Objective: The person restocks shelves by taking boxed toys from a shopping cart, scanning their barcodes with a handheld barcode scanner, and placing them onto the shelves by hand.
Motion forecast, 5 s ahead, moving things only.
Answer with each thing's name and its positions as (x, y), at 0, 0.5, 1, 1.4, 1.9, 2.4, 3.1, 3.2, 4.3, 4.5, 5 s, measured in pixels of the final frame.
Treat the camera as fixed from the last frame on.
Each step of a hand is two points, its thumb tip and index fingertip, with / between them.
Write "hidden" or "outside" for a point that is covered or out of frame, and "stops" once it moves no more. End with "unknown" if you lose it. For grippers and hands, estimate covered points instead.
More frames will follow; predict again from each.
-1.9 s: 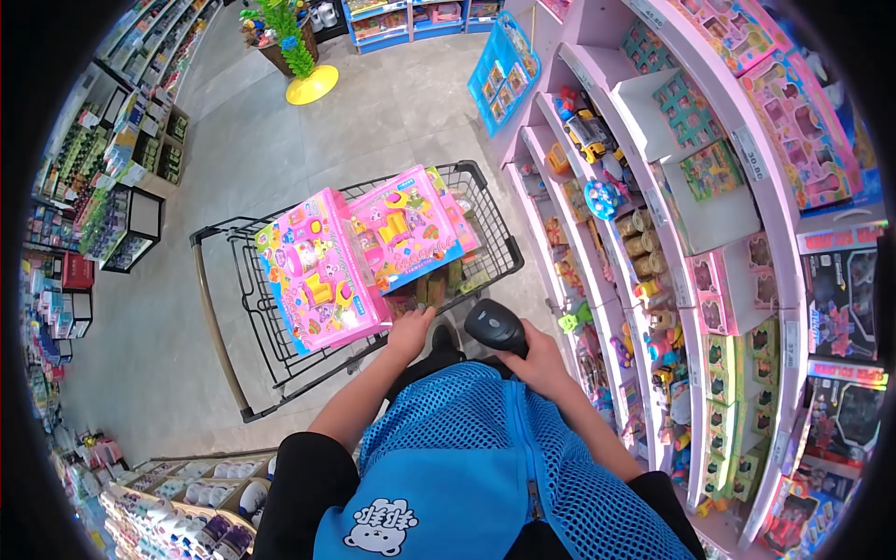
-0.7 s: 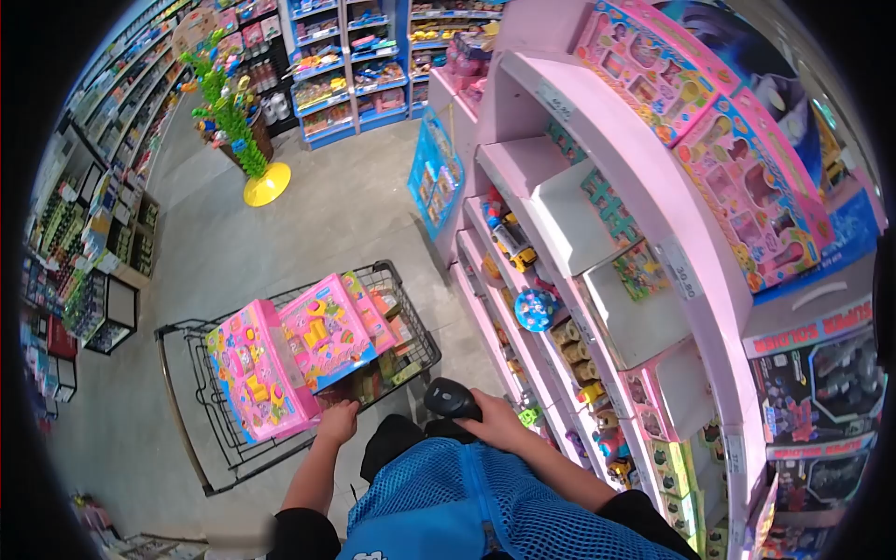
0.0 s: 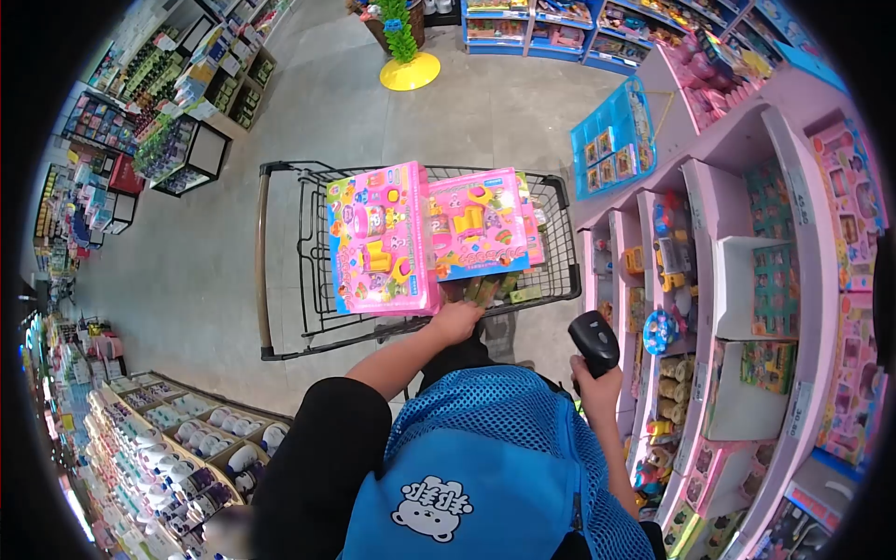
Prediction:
black handheld barcode scanner: (595, 342) (539, 315) (548, 315) (549, 310) (544, 309) (540, 308) (545, 307) (546, 309) (532, 314) (532, 315) (540, 315)
black wire shopping cart: (417, 255) (410, 232) stops
pink boxed toy kitchen set: (381, 239) (381, 239) (381, 239) (383, 220) (383, 210) (384, 208) (451, 197) (472, 218) (485, 232) (487, 231) (468, 192)
left hand: (472, 320)/(476, 315) (477, 304)/(479, 296) (442, 274)/(455, 278) (397, 267)/(410, 268) (382, 252)/(398, 258) (369, 247)/(385, 247) (383, 223)/(416, 219) (398, 225)/(429, 228) (415, 232)/(443, 241) (414, 230)/(443, 239) (402, 217)/(408, 213)
right hand: (572, 362)/(579, 352) (525, 337)/(532, 325) (534, 339)/(542, 322) (537, 335)/(544, 314) (533, 333)/(542, 312) (529, 334)/(538, 312) (531, 333)/(540, 309) (531, 332)/(542, 313) (526, 341)/(537, 310) (526, 341)/(538, 311) (527, 344)/(543, 313)

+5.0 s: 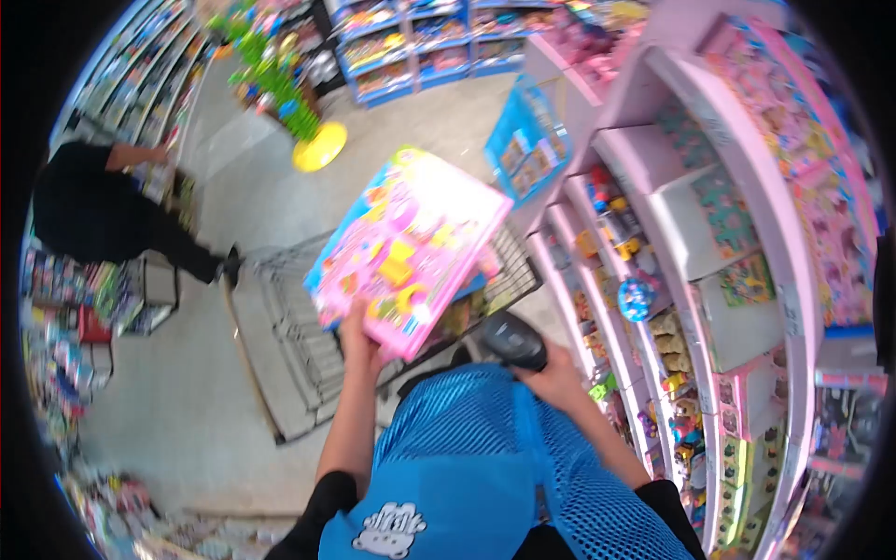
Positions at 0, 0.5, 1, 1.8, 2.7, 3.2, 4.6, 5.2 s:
black handheld barcode scanner: (514, 340) (523, 344) (580, 361) (642, 367) (647, 344) (656, 347) (628, 386) (632, 397)
pink boxed toy kitchen set: (409, 252) (482, 127) (705, 69) (753, 76) (795, 120) (806, 131) (796, 114) (796, 119)
left hand: (359, 300)/(362, 292) (351, 208)/(383, 173) (652, 61)/(612, 30) (793, 110)/(748, 37) (816, 180)/(832, 120) (826, 173)/(835, 135) (815, 163)/(829, 134) unknown
right hand: (513, 370)/(516, 337) (520, 373)/(525, 339) (569, 386)/(584, 358) (633, 391)/(644, 367) (645, 367)/(648, 343) (653, 368)/(656, 348) (618, 397)/(619, 398) (622, 408)/(623, 408)

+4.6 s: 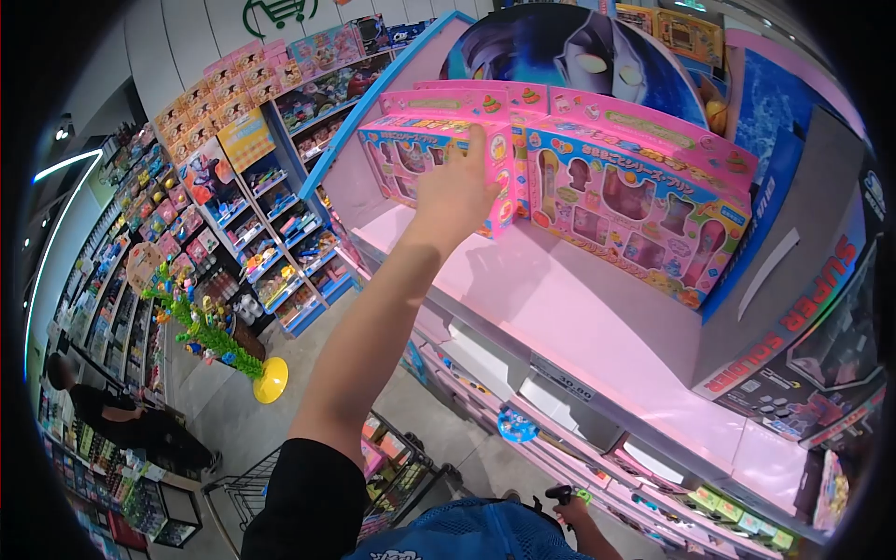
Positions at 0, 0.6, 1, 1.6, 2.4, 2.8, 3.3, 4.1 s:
black handheld barcode scanner: (561, 494) (571, 501) (566, 506) (574, 513) (570, 509) (558, 509) (562, 511) (558, 504)
left hand: (490, 186)/(475, 133) (534, 95)/(541, 75) (519, 104)/(547, 84) (529, 111)/(543, 82) (514, 139)/(513, 117) (512, 138)/(510, 114) (513, 138)/(511, 114) (345, 347)/(333, 326)
right hand: (551, 509)/(558, 508) (563, 516)/(567, 515) (559, 521)/(563, 521) (565, 528)/(568, 528) (561, 523)/(566, 523) (550, 523)/(555, 524) (552, 525)/(557, 526) (554, 521)/(560, 517)

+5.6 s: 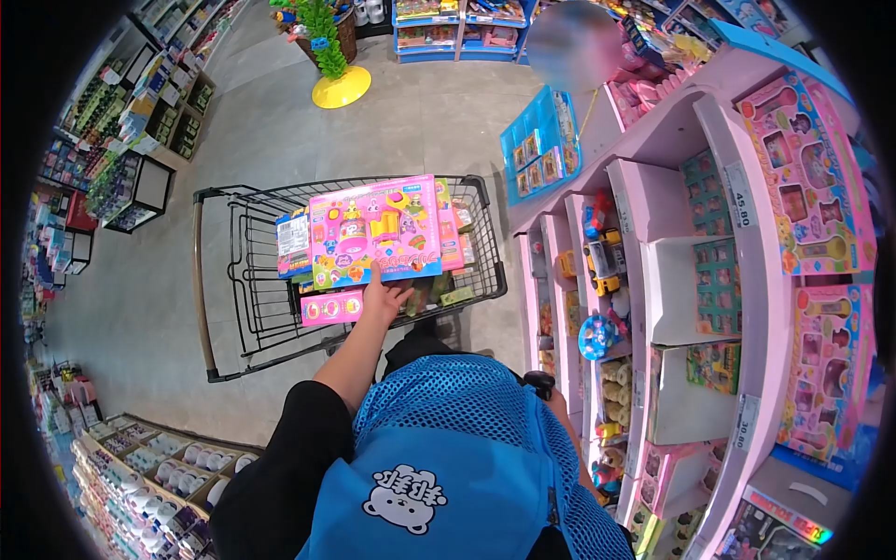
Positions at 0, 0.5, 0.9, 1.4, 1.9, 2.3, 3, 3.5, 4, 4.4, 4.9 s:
black handheld barcode scanner: (539, 382) (533, 368) (528, 358) (535, 358) (545, 378) (547, 395) (551, 374) (553, 355) (543, 345) (523, 333) (505, 337)
pink boxed toy kitchen set: (375, 231) (365, 225) (364, 246) (399, 261) (419, 273) (400, 274) (405, 275) (406, 274) (394, 259) (408, 259) (402, 261)
left hand: (374, 261)/(390, 266) (360, 246)/(367, 250) (343, 271)/(345, 267) (350, 278)/(361, 272) (383, 263)/(391, 266) (368, 265)/(373, 266) (365, 257)/(355, 267) (378, 256)/(360, 258) (363, 267)/(357, 275) (366, 258)/(361, 269) (361, 259)/(364, 269)
right hand: (531, 395)/(539, 389) (524, 381)/(532, 376) (526, 372)/(533, 365) (533, 373)/(538, 367) (541, 393)/(547, 389) (542, 407)/(549, 398) (546, 390)/(552, 384) (545, 374)/(551, 364) (537, 368)/(543, 351) (519, 360)/(523, 339) (502, 366)/(505, 333)

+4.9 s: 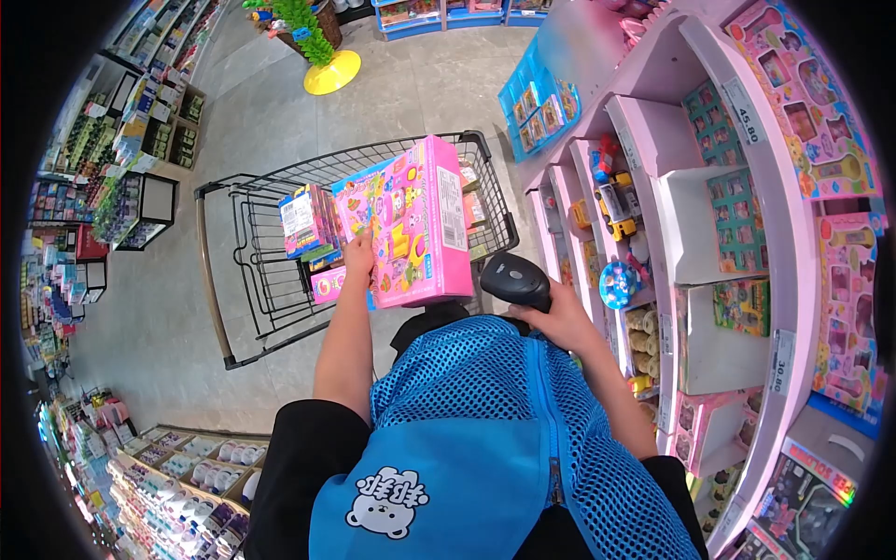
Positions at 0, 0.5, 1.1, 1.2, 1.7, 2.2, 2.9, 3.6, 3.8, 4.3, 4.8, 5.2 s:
black handheld barcode scanner: (515, 281) (490, 271) (475, 255) (476, 253) (479, 251) (479, 255) (490, 252) (500, 267) (500, 268) (513, 285) (576, 305) (610, 329)
pink boxed toy kitchen set: (410, 225) (400, 234) (401, 236) (402, 236) (402, 235) (403, 235) (400, 242) (390, 262) (391, 261) (386, 200) (587, 91) (717, 88)
left hand: (366, 227)/(372, 237) (358, 232)/(360, 239) (359, 233)/(363, 242) (358, 234)/(363, 241) (358, 234)/(364, 242) (358, 233)/(365, 242) (351, 239)/(353, 228) (339, 254)/(352, 241) (334, 251)/(343, 246) (341, 197)/(346, 197) outside unknown
right hand: (515, 313)/(516, 278) (495, 304)/(492, 265) (482, 287)/(476, 253) (483, 286)/(478, 248) (485, 286)/(480, 241) (484, 289)/(479, 249) (487, 284)/(488, 258) (497, 298)/(499, 283) (498, 300)/(501, 283) (512, 313)/(511, 282) (568, 334)/(574, 306) (600, 350)/(602, 340)

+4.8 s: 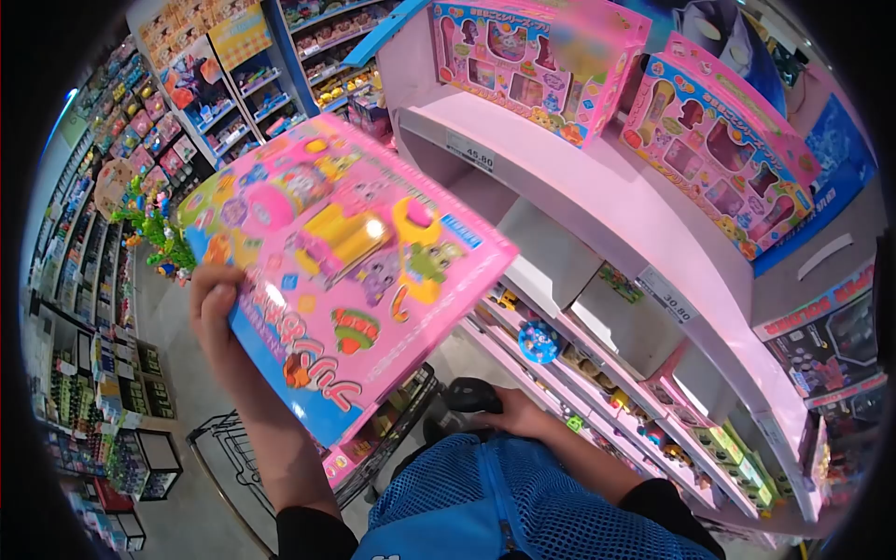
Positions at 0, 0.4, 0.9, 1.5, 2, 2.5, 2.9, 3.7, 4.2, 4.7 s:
black handheld barcode scanner: (473, 396) (527, 389) (543, 389) (548, 390) (548, 400) (556, 405) (563, 413) (575, 434) (550, 417) (494, 409)
pink boxed toy kitchen set: (343, 266) (435, 158) (476, 95) (509, 80) (511, 78) (496, 75) (495, 76) stops
left hand: (222, 286)/(237, 282) (309, 93)/(329, 84) outside/(457, 6) outside (609, 121)/(591, 44) (586, 103)/(573, 30) (584, 105)/(572, 30) (376, 256)/(347, 225) (346, 465)/(336, 460) (342, 451)/(337, 448)
right hand: (478, 421)/(477, 396) (528, 411)/(529, 401) (541, 410)/(544, 403) (545, 413)/(545, 403) (548, 422)/(550, 412) (556, 426)/(564, 404) (562, 430)/(566, 424) (573, 445)/(579, 448) (555, 430)/(557, 424) (499, 424)/(505, 418)

